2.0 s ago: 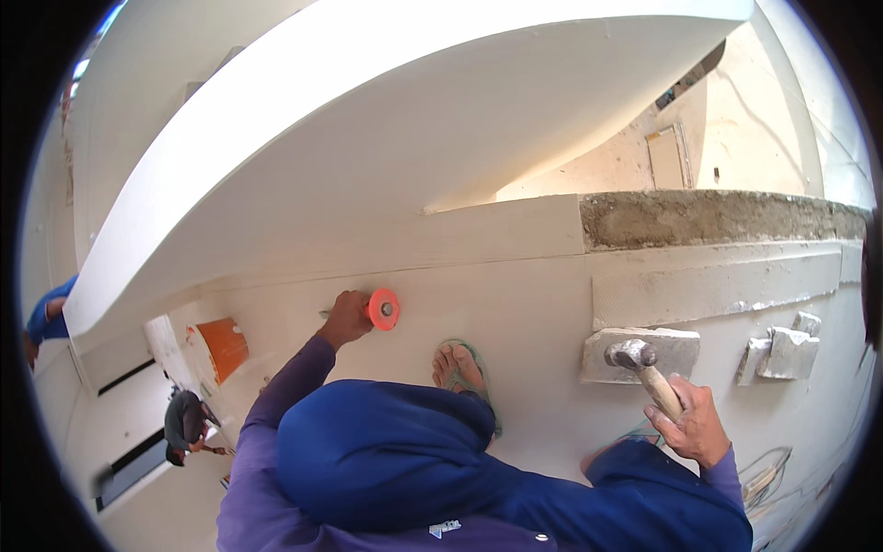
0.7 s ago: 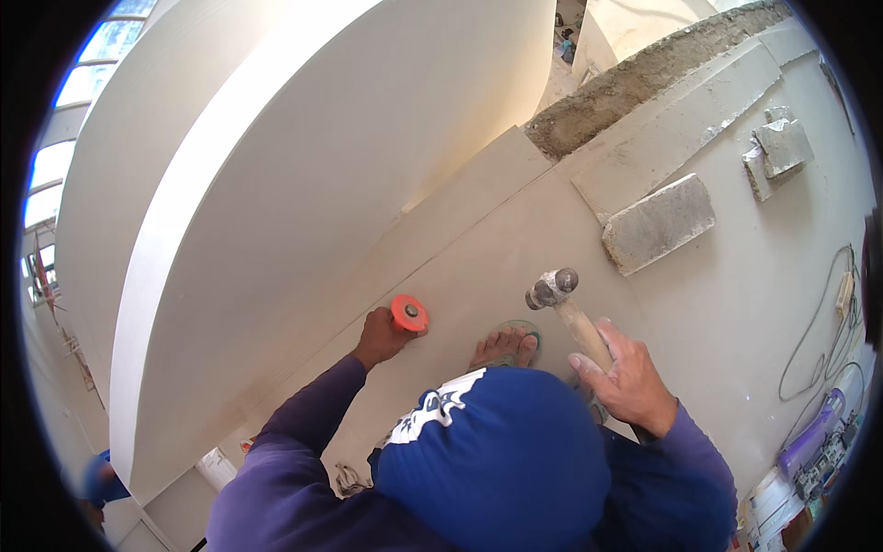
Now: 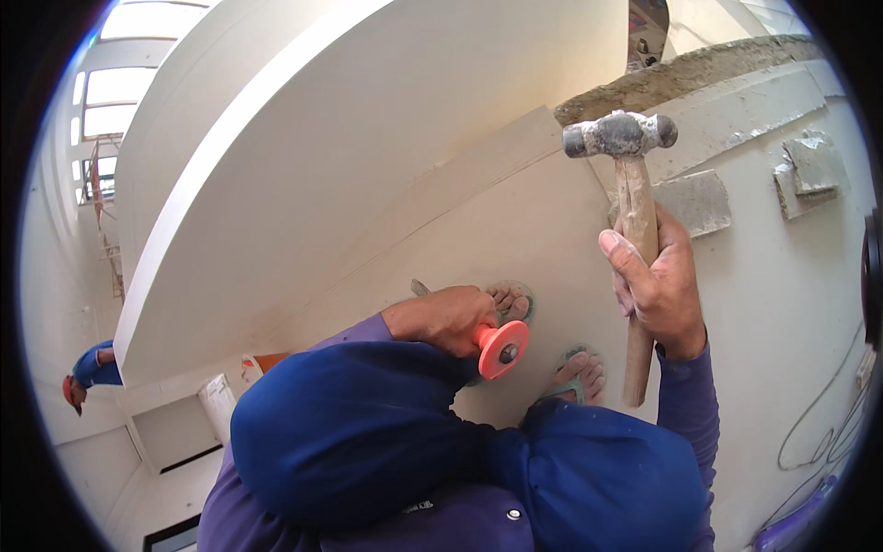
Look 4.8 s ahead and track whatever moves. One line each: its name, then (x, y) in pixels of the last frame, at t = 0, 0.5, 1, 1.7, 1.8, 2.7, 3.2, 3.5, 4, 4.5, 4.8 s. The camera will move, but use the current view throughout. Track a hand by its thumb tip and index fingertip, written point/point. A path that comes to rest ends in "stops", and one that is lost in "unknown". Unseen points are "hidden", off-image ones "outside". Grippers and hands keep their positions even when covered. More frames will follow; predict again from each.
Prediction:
chisel with orange hand guard: (494, 344) (400, 392) (451, 339) (447, 335) (439, 330) (407, 274) (408, 266) (408, 265) (405, 262) (397, 254) (390, 252)
ball-peen hammer with wooden handle: (635, 214) (531, 247) (501, 325) (461, 313) (457, 312) (404, 303) (423, 339) (430, 335) (428, 303) (404, 315) (397, 319)
left hand: (485, 348)/(475, 340) (400, 412)/(387, 411) (455, 341)/(447, 336) (459, 331)/(453, 318) (448, 320)/(439, 304) (387, 246)/(401, 255) (388, 240)/(402, 247) (388, 240)/(401, 247) (386, 239)/(399, 245) (381, 235)/(392, 238) (375, 234)/(383, 237)
right hand: (607, 236)/(613, 236) (510, 266)/(524, 257) (474, 369)/(495, 327) (441, 353)/(455, 320) (437, 352)/(451, 320) (407, 323)/(403, 297) (416, 360)/(422, 330) (424, 357)/(425, 329) (427, 320)/(419, 299) (404, 328)/(393, 307) (393, 320)/(390, 301)

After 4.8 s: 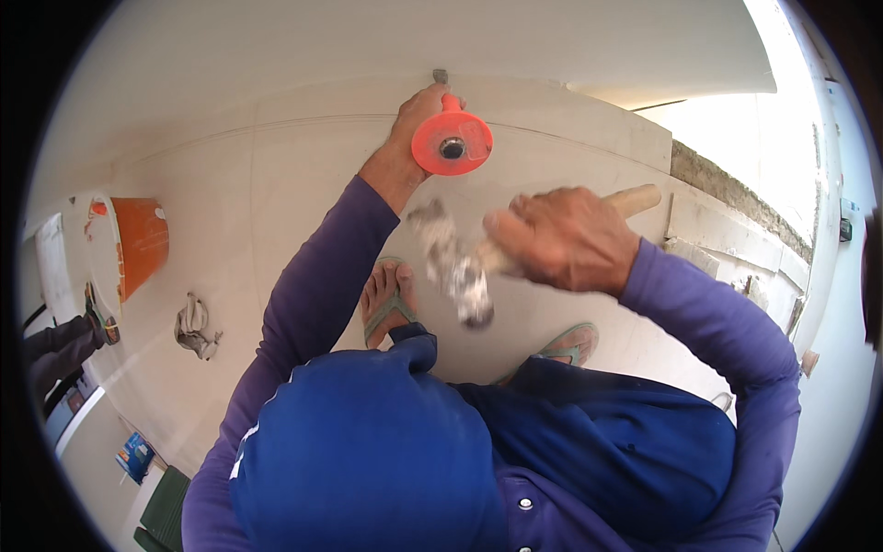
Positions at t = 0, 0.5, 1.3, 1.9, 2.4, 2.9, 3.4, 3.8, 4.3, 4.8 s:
chisel with orange hand guard: (451, 127) (447, 120) (441, 139) (431, 148) (433, 144) (429, 131) (441, 125) (440, 121) (421, 142) (418, 146)
ball-peen hammer with wooden handle: (513, 246) (515, 211) (535, 239) (525, 265) (500, 259) (503, 217) (517, 208) (507, 208) (517, 253) (489, 277)
left hand: (447, 93)/(457, 106) (450, 89)/(456, 100) (440, 100)/(448, 120) (432, 101)/(441, 121) (432, 97)/(441, 117) (431, 98)/(440, 112) (434, 91)/(445, 105) (438, 87)/(448, 100) (418, 102)/(429, 118) (418, 101)/(425, 119)
right hand: (499, 243)/(512, 215) (499, 228)/(511, 197) (520, 250)/(538, 232) (498, 281)/(513, 251) (486, 259)/(494, 242) (488, 245)/(495, 215) (499, 218)/(508, 192) (496, 221)/(511, 201) (493, 268)/(512, 244) (471, 300)/(480, 261)

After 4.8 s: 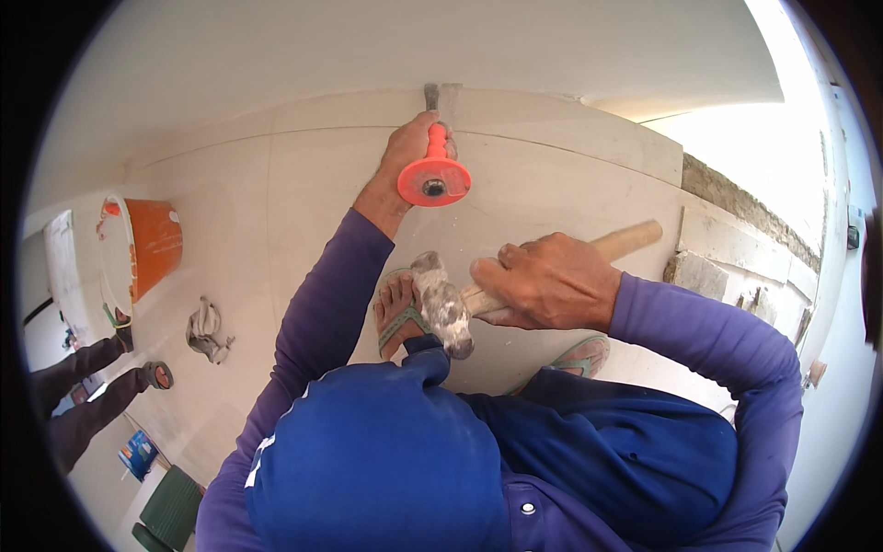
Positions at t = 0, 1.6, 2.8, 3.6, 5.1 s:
chisel with orange hand guard: (436, 157) (471, 157) (465, 146) (463, 148) (480, 137)
ball-peen hammer with wooden handle: (506, 288) (547, 290) (535, 252) (547, 263) (548, 221)
left hand: (436, 112)/(444, 130) (471, 112)/(480, 131) (469, 112)/(479, 127) (472, 111)/(478, 130) (482, 103)/(492, 117)
right hand: (488, 311)/(498, 273) (524, 310)/(543, 282) (522, 261)/(536, 229) (532, 277)/(552, 257) (522, 252)/(550, 217)

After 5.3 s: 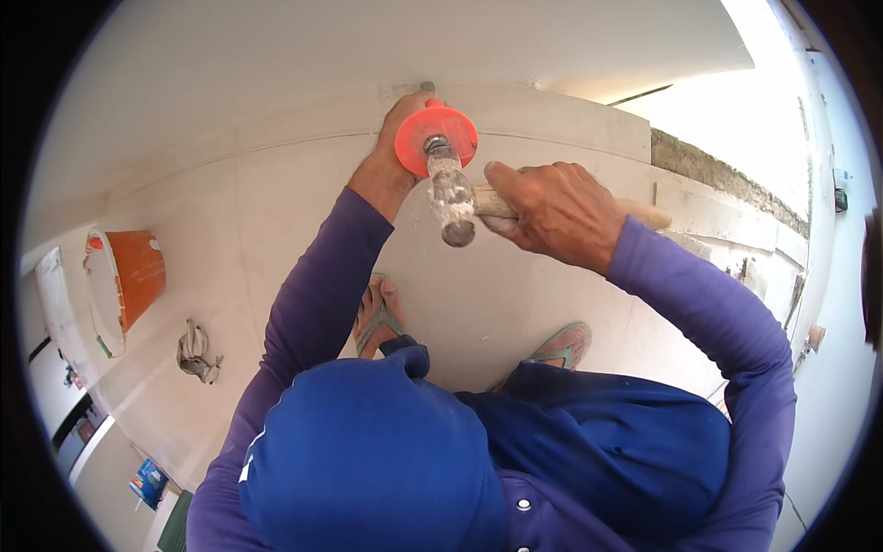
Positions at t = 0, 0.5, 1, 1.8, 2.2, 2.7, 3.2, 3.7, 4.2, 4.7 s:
chisel with orange hand guard: (436, 126) (422, 138) (432, 148) (443, 143) (431, 137) (439, 165) (482, 159) (495, 154) (494, 155) (485, 163)
ball-peen hammer with wooden handle: (513, 204) (499, 210) (517, 267) (514, 224) (490, 212) (519, 269) (544, 280) (543, 269) (537, 262) (546, 257)
left hand: (427, 100)/(435, 112) (423, 111)/(433, 121) (427, 110)/(439, 125) (432, 110)/(443, 123) (429, 103)/(437, 120) (443, 120)/(452, 140) (491, 117)/(497, 138) (498, 111)/(506, 132) (503, 114)/(509, 134) (486, 115)/(495, 135)
right hand: (476, 234)/(501, 202) (473, 231)/(505, 211) (489, 289)/(515, 256) (487, 248)/(504, 217) (472, 230)/(498, 207) (492, 289)/(514, 262) (521, 304)/(538, 267) (521, 272)/(538, 248) (512, 273)/(532, 247) (522, 266)/(541, 244)

